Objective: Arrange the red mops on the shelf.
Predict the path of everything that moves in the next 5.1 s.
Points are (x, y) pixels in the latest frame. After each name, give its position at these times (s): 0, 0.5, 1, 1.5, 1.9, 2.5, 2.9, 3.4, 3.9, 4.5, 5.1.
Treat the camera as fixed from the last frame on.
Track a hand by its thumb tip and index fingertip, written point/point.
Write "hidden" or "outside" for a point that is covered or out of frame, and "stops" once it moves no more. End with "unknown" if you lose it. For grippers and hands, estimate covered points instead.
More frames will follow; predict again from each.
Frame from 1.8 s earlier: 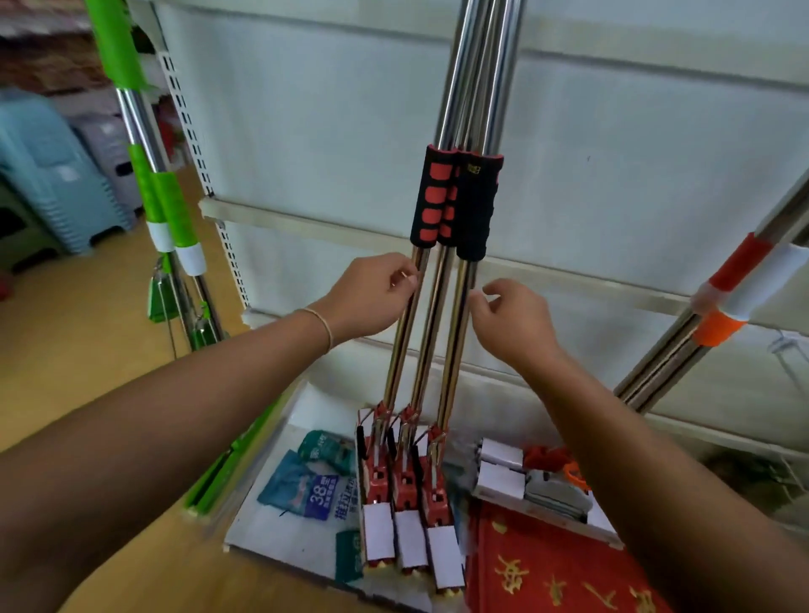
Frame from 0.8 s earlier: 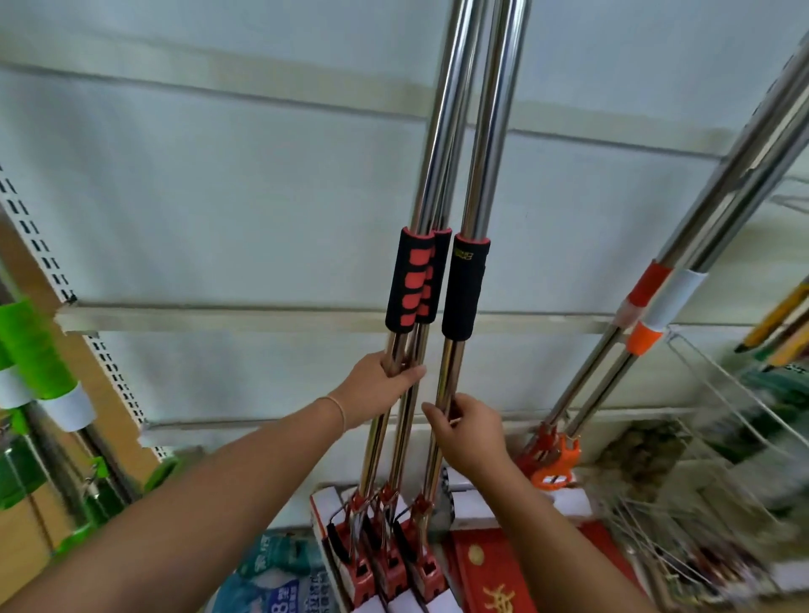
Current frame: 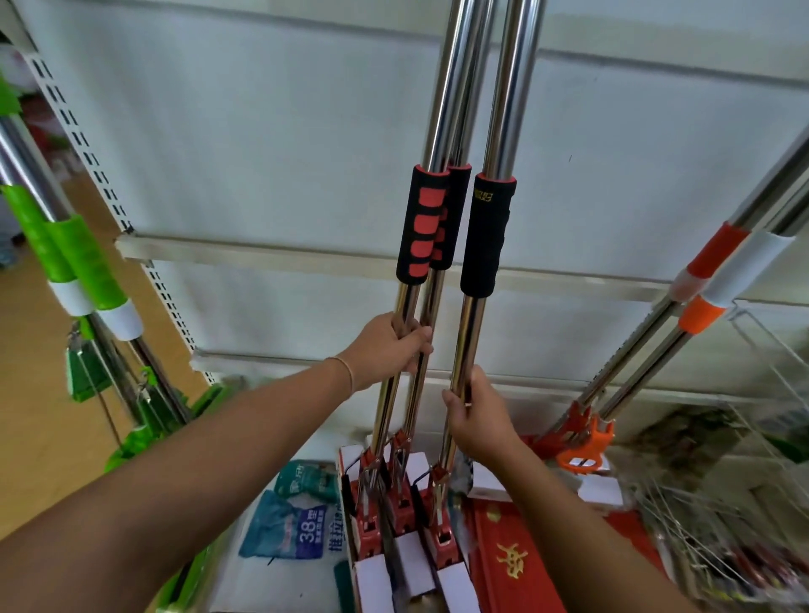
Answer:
red mop with black foam grip: (411, 281) (419, 298) (411, 304) (408, 307) (404, 316) (392, 358) (377, 366) (370, 365) (364, 365) (357, 355) (370, 341)
red mop with black foam grip: (439, 268) (439, 268) (439, 268) (439, 268) (439, 268) (439, 268) (439, 268) (439, 268) (439, 268) (401, 350) (404, 336)
red mop with black foam grip: (477, 293) (479, 316) (474, 329) (472, 348) (470, 352) (471, 391) (444, 410) (429, 429) (454, 443) (409, 419) (418, 367)
left hand: (428, 327)/(425, 339) (458, 373)/(445, 337) (429, 340)/(417, 371) (421, 347)/(413, 374) (419, 361)/(409, 390) (422, 406)/(408, 444) (429, 430)/(410, 448) (394, 431)/(389, 462) (387, 436)/(386, 456) (376, 425)/(374, 447) (365, 420)/(383, 418)
right hand: (443, 392)/(449, 387) (442, 417)/(449, 421) (434, 427)/(438, 428) (426, 451)/(432, 446) (423, 462)/(431, 459) (421, 515)/(427, 505) (387, 536)/(395, 532) (372, 561)/(384, 559) (387, 582)/(402, 564) (355, 547)/(365, 549) (363, 460)/(374, 452)

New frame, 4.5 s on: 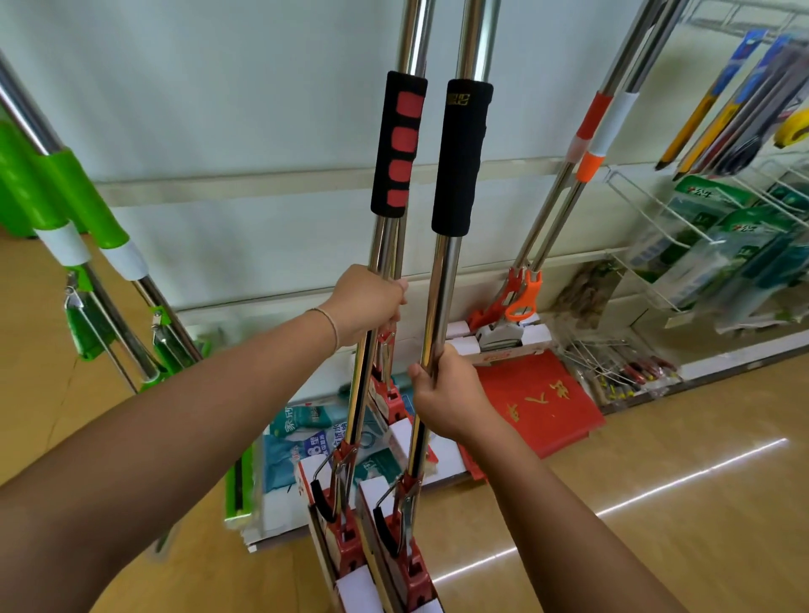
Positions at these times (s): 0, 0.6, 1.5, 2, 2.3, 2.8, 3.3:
red mop with black foam grip: (387, 217) (384, 216) (373, 209) (374, 206) (377, 209) stops
red mop with black foam grip: (401, 227) (405, 213) (447, 149) (447, 149) (447, 149) (431, 191) (428, 198)
red mop with black foam grip: (449, 235) (425, 229) (400, 208) (403, 209) stops
left hand: (402, 280)/(403, 298) (387, 286)/(399, 284) (415, 249)/(411, 256) (418, 245)/(410, 253) (419, 245)/(407, 256) (415, 249)/(405, 255) (420, 269)/(401, 249)
right hand: (411, 364)/(418, 363) (389, 321)/(393, 317) (388, 281)/(386, 270) (393, 296)/(391, 276) (423, 319)/(426, 315) (394, 340)/(400, 337) (400, 340)/(403, 339)

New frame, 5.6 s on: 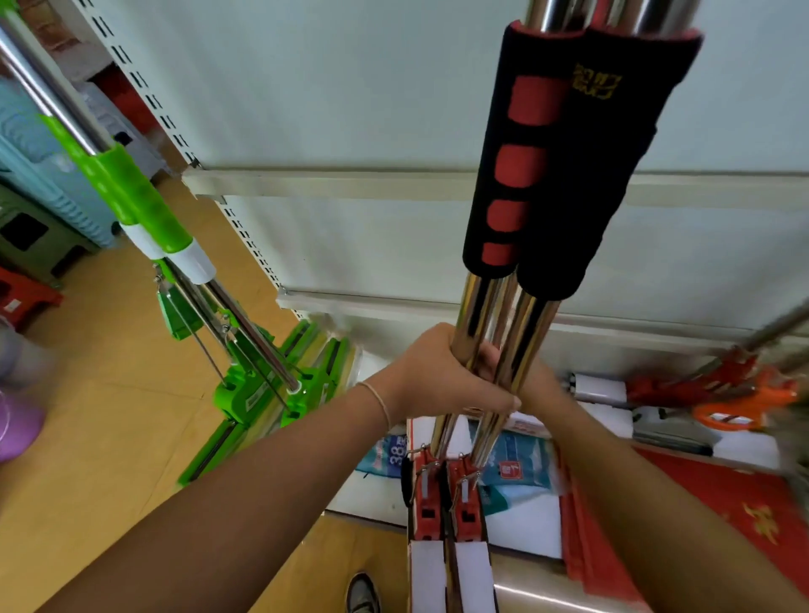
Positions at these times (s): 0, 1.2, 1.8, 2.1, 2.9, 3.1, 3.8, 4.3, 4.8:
red mop with black foam grip: (487, 273) (558, 265) (560, 252) (556, 243) (548, 240) (549, 241) (552, 251) (562, 250) (571, 250)
red mop with black foam grip: (509, 291) (533, 155) stops
red mop with black foam grip: (544, 296) (694, 356) (748, 373) (757, 370) (763, 355) (778, 366) outside (707, 435) (656, 410)
left hand: (511, 402)/(505, 387) (526, 417)/(533, 412) (527, 396)/(530, 386) (529, 382)/(530, 375) (530, 384)/(528, 370) (526, 380)/(523, 370) (527, 396)/(523, 388) (538, 404)/(538, 381) (538, 398)/(534, 398)
right hand: (497, 387)/(495, 384) (563, 545)/(568, 531) (628, 589)/(633, 582) outside/(666, 610) outside outside outside outside outside

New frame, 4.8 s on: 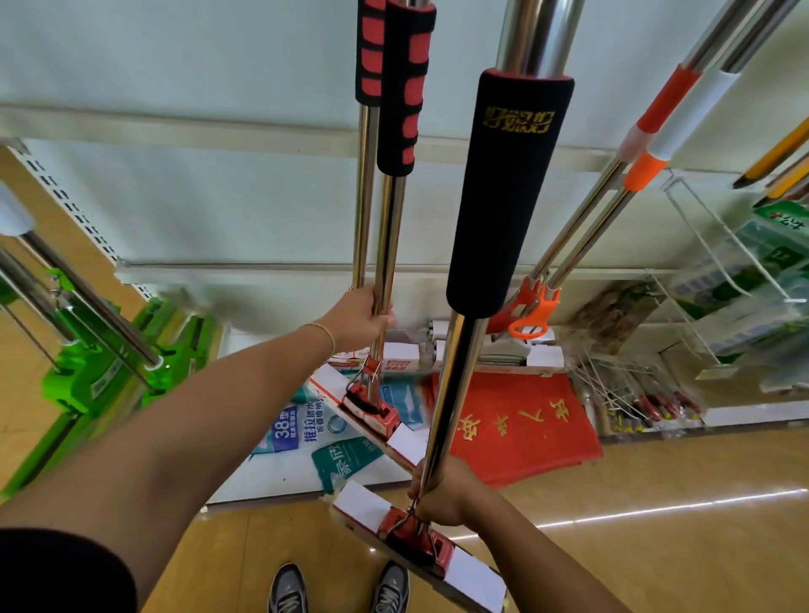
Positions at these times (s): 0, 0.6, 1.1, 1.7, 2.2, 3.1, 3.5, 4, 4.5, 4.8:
red mop with black foam grip: (394, 179) (383, 163) (377, 155) (383, 167) (387, 166) (374, 149) (374, 150) hidden hidden hidden
red mop with black foam grip: (473, 313) (432, 263) (417, 257) (414, 229) (407, 186) (387, 149) (386, 148) (369, 148) (365, 150) (370, 145)
left hand: (393, 317)/(390, 315) (385, 293)/(380, 289) (378, 279)/(372, 281) (400, 340)/(414, 314) (415, 264)/(400, 264) (395, 226)/(375, 218) (397, 231)/(379, 234) (394, 222)/(369, 196) (386, 216)/(364, 183) (383, 212)/(357, 182)
right hand: (427, 506)/(418, 501) (395, 460)/(384, 451) (387, 441)/(376, 435) (378, 419)/(371, 411) (376, 341)/(378, 344) (366, 311)/(366, 306) (361, 296)/(389, 276) (343, 298)/(381, 249) (357, 229)/(334, 227) (369, 230)/(343, 229)

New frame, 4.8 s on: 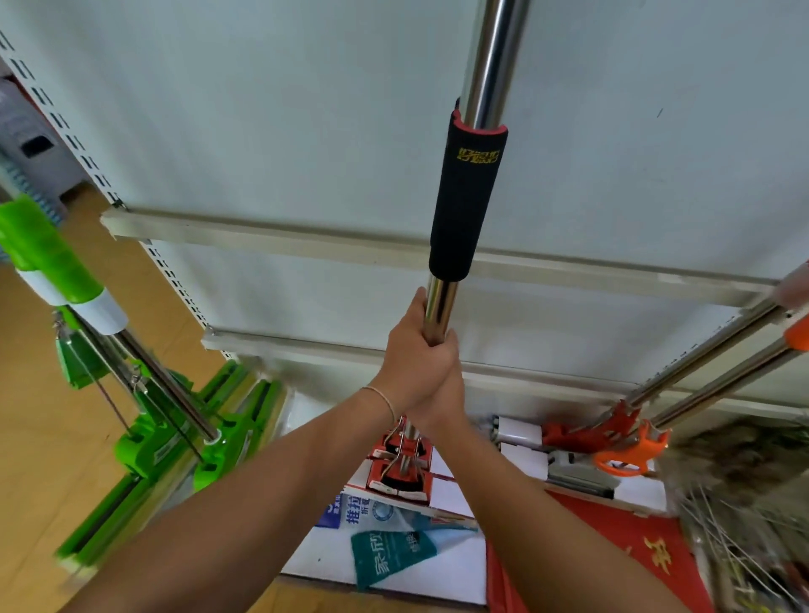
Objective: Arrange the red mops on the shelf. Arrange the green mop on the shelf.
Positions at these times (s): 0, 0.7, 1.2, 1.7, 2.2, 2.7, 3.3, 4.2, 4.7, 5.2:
red mop with black foam grip: (446, 277) (461, 284) (459, 284) (453, 289) stops
green sponge mop: (42, 287) (42, 287) (42, 287) (42, 287) (42, 287) (42, 287) (43, 284) (134, 285) (146, 291) (137, 293)
green sponge mop: (100, 311) (100, 311) (100, 311) (100, 311) (100, 311) (100, 311) (106, 314) (172, 316) (178, 319) (181, 321)
left hand: (454, 335)/(430, 297) (472, 359)/(461, 311) (470, 398)/(442, 325) (456, 385)/(430, 333) (355, 398)/(353, 356) (97, 414)/(134, 376) outside/(7, 335) (96, 338)/(113, 305) (110, 346)/(122, 336) (95, 353)/(102, 352)
right hand: (438, 343)/(409, 340) (437, 359)/(441, 332) (421, 414)/(457, 353) (422, 425)/(467, 364) (371, 435)/(399, 411) (158, 455)/(219, 408) (82, 393)/(103, 383) (123, 377)/(139, 377) (130, 384)/(135, 387) (137, 392)/(143, 397)

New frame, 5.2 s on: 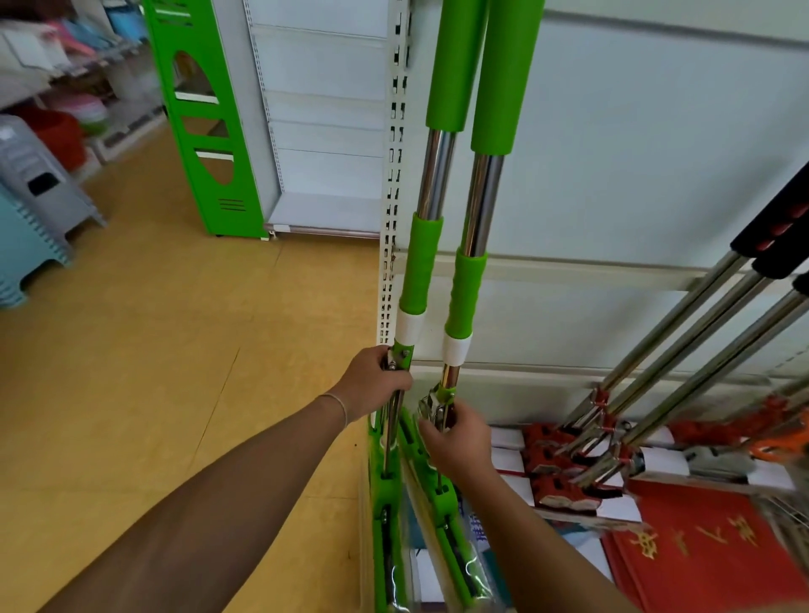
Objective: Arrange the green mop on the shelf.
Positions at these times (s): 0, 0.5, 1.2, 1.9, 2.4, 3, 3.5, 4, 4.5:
green sponge mop: (410, 326) (366, 332) (330, 339) (324, 346) (347, 348) (344, 342) (358, 341) (346, 329) (359, 294)
green sponge mop: (456, 349) (422, 340) (412, 307) (412, 294) (415, 304) (421, 296) (425, 308) (455, 337) (489, 382)
left hand: (412, 384)/(400, 384) (363, 393)/(353, 391) (327, 404)/(308, 401) (326, 415)/(304, 412) (350, 412)/(333, 412) (349, 407)/(333, 406) (361, 404)/(348, 401) (345, 391)/(333, 389) (366, 344)/(358, 344)
right hand: (420, 420)/(431, 424) (386, 418)/(392, 402) (402, 379)/(398, 366) (401, 368)/(399, 343) (398, 324)/(410, 322) (403, 317)/(416, 316) (405, 329)/(416, 329) (436, 360)/(441, 363) (468, 406)/(477, 415)

